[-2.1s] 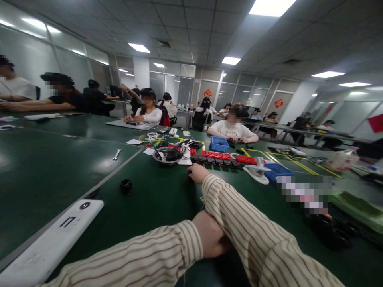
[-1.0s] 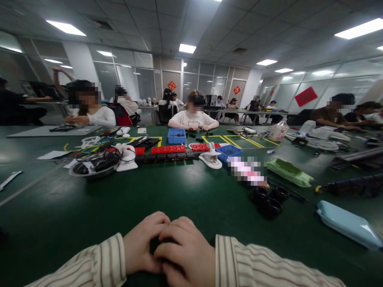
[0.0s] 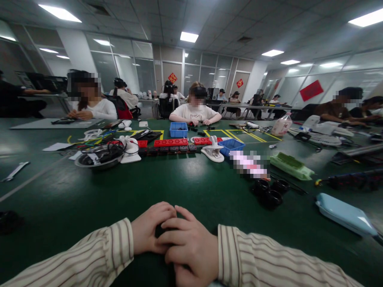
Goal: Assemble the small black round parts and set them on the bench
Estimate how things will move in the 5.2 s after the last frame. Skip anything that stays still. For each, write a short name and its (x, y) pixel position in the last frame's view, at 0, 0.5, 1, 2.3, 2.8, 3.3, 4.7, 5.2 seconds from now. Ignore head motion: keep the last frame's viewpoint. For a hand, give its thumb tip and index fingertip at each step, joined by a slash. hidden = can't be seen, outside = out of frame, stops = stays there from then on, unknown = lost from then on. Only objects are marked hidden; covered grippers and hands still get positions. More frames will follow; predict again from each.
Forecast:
right hand: (174, 271)/(169, 265) (160, 248)/(167, 222) (171, 277)/(162, 266) (164, 246)/(165, 227) (173, 272)/(168, 272) (158, 253)/(164, 224) (169, 276)/(161, 279) (167, 238)/(168, 226)

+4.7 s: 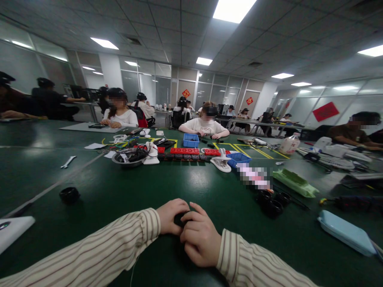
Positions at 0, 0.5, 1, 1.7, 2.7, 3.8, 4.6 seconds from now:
black round threaded base: (179, 219) (177, 219) (178, 219) (176, 219) (180, 229) hidden hidden
left hand: (183, 237)/(189, 218) (185, 232)/(191, 216) (184, 232)/(191, 218) (186, 234)/(190, 225) (184, 251)/(196, 214) (189, 251)/(190, 216) (189, 261)/(190, 209)
right hand: (188, 243)/(182, 245) (185, 220)/(185, 212) (187, 238)/(186, 238) (190, 235)/(183, 235) (187, 240)/(181, 230) (179, 230)/(187, 217) (183, 232)/(186, 211)

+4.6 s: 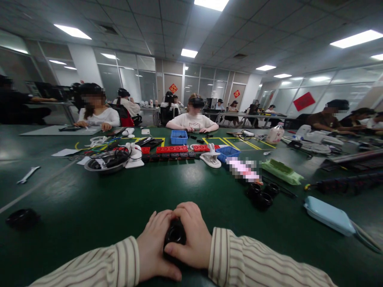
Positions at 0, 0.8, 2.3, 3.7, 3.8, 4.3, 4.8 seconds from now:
black round ring cap: (176, 233) (175, 235) hidden (195, 193) (196, 200) stops
black round threaded base: hidden (166, 243) hidden (170, 220) (169, 218) (233, 227) (307, 239)
left hand: (177, 277)/(178, 215) (176, 269)/(181, 211) (170, 260)/(183, 226) (171, 232)/(176, 216) (171, 229)/(174, 213) (160, 241)/(167, 197) (161, 242)/(168, 197)
right hand: (164, 251)/(170, 220) (165, 260)/(166, 220) (175, 259)/(162, 252) (192, 198)/(197, 195) (193, 202)/(198, 200) (163, 227)/(154, 219) (292, 234)/(299, 223)

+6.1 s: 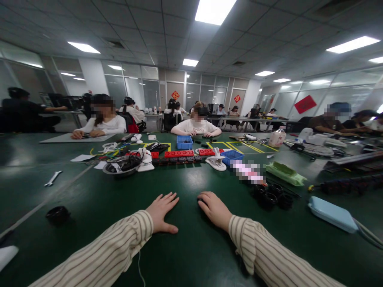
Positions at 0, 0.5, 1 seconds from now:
black round ring cap: (261, 210) (315, 221) (305, 197)
right hand: (199, 201)/(197, 198) (316, 214)/(305, 210) (293, 190)/(301, 195)

